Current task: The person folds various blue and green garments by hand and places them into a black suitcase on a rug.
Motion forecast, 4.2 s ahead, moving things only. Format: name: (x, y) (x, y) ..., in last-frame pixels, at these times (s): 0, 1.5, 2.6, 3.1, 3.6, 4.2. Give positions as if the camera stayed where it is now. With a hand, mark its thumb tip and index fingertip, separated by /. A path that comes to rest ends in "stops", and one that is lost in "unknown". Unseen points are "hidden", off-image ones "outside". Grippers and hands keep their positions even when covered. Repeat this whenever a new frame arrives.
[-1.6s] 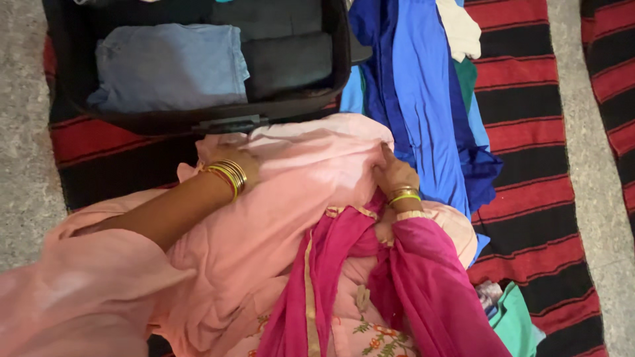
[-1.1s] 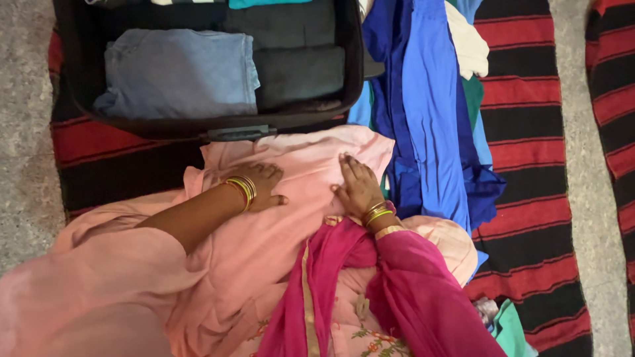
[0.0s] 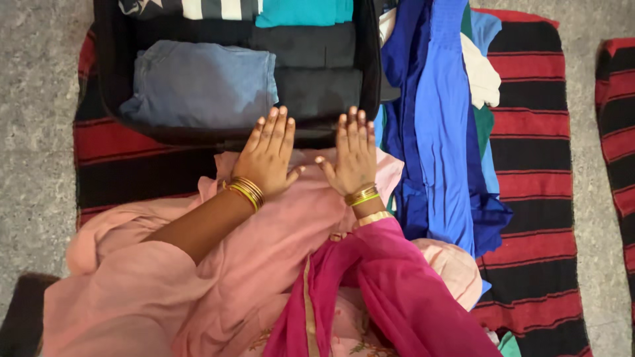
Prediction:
left hand: (302, 169)/(289, 118) (290, 167)/(281, 131) (293, 155)/(283, 120) (295, 152)/(285, 116) (294, 153)/(282, 119) (296, 158)/(281, 120)
right hand: (317, 158)/(347, 117) (328, 152)/(327, 125) (322, 151)/(333, 118) (320, 152)/(333, 115) (327, 159)/(339, 120) (434, 189)/(438, 182)

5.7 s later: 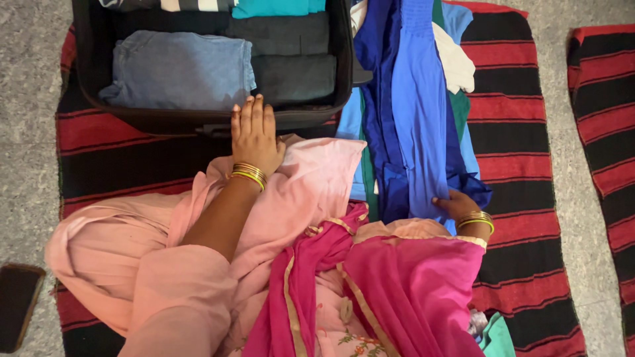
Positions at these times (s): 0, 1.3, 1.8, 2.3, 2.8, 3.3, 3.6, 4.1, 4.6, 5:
light royal-blue leggings: (421, 114) (421, 114) (423, 117) (426, 121) (422, 131) (420, 132) (428, 125) (436, 127) (430, 128) (424, 126)
left hand: (278, 137)/(267, 104) (278, 137)/(269, 106) (279, 139)/(268, 104) (331, 188)/(344, 169) (347, 213)/(364, 189) (361, 190)/(366, 185) (378, 177)/(381, 169) (385, 198)/(387, 179) (393, 184)/(387, 165) (391, 179)/(388, 173)
right hand: (433, 199)/(433, 195) (426, 154)/(439, 156) (386, 181)/(396, 157) (388, 182)/(389, 175) (428, 180)/(450, 159) (433, 170)/(438, 169) (419, 168)/(417, 170) (481, 168)/(468, 160) (452, 169)/(445, 164) (421, 176)/(437, 175)

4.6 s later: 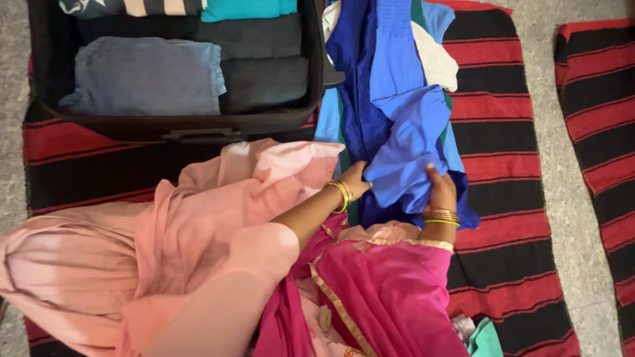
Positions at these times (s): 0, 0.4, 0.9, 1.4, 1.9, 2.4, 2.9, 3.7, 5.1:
light royal-blue leggings: (407, 124) (401, 121) (401, 136) (365, 180) (365, 160) (369, 140) stops
left hand: (375, 182)/(368, 163) (373, 178)/(371, 171) (366, 178)/(375, 174) (316, 294)/(315, 279) (310, 186)/(318, 181) (328, 191)/(323, 159) (331, 165)/(324, 131) (331, 162)/(327, 150) (320, 175)/(327, 175)
right hand: (432, 165)/(426, 160) (402, 174)/(419, 171) (426, 190)/(418, 172) (362, 251)/(363, 250) (386, 195)/(381, 183) (376, 176)/(395, 152) (402, 150)/(396, 149) (415, 156)/(412, 162) (410, 172)/(408, 170)

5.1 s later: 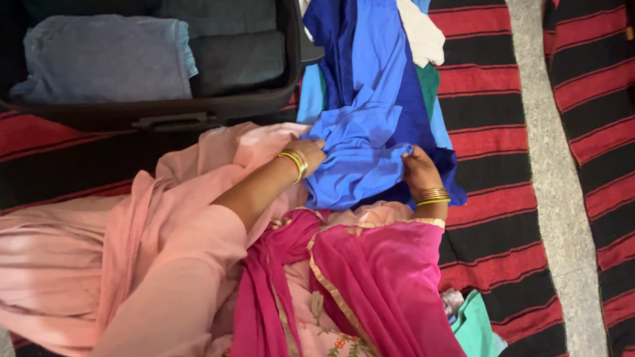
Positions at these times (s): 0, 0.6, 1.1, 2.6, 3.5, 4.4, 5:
light royal-blue leggings: (362, 127) (365, 126) (361, 121) (341, 194) (339, 182) (341, 172) (345, 161)
left hand: (312, 161)/(319, 160) (315, 149)/(312, 138) (310, 126)/(303, 121) (259, 269)/(274, 268) (292, 205)/(282, 160) (290, 181)/(292, 172) (304, 155)/(304, 140)
right hand: (404, 155)/(402, 153) (410, 131)/(408, 130) (396, 125)/(399, 121) (401, 289)/(380, 267) (371, 213)/(400, 194) (374, 201)/(372, 196) (374, 179)/(393, 169)

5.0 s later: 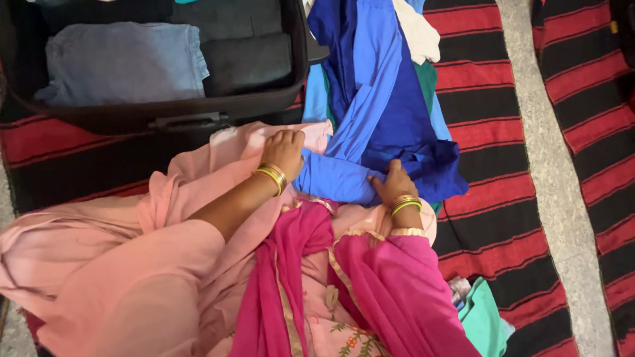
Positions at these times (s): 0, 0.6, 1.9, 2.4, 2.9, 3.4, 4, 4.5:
light royal-blue leggings: (342, 161) (338, 157) (344, 144) (347, 143) (345, 139) (344, 126) (345, 134) (347, 137)
left hand: (301, 156)/(301, 142) (318, 185)/(324, 172) (323, 164)/(330, 151) (324, 166)/(331, 145) (319, 141)/(317, 128) (327, 149)/(335, 138) (329, 148)/(332, 129) (329, 142)/(330, 126)
right hand: (371, 177)/(389, 167) (354, 194)/(351, 175) (354, 179)/(359, 156) (365, 167)/(369, 152) (376, 152)/(386, 146) (345, 167)/(348, 144) (356, 160)/(361, 144) (363, 151)/(379, 143)

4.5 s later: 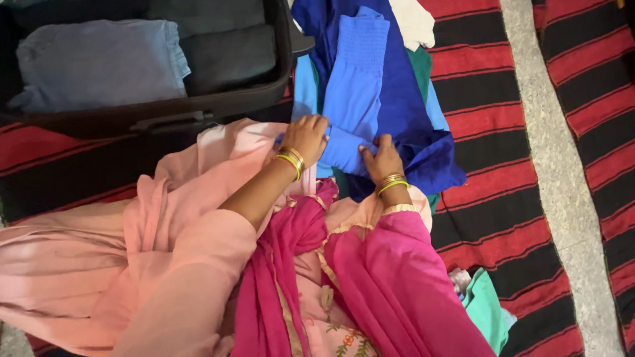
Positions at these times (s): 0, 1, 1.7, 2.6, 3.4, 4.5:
light royal-blue leggings: (345, 134) (346, 128) (348, 123) (346, 122) (342, 115) (338, 122)
left hand: (327, 139)/(327, 123) (333, 151)/(335, 131) (334, 137)/(339, 121) (330, 145)/(339, 126) (323, 122)/(322, 106) (321, 144)/(328, 119)
right hand: (362, 147)/(378, 139) (356, 159)/(366, 137) (373, 139)/(375, 129) (353, 153)/(365, 122) (364, 129)/(369, 118) (347, 147)/(356, 120)

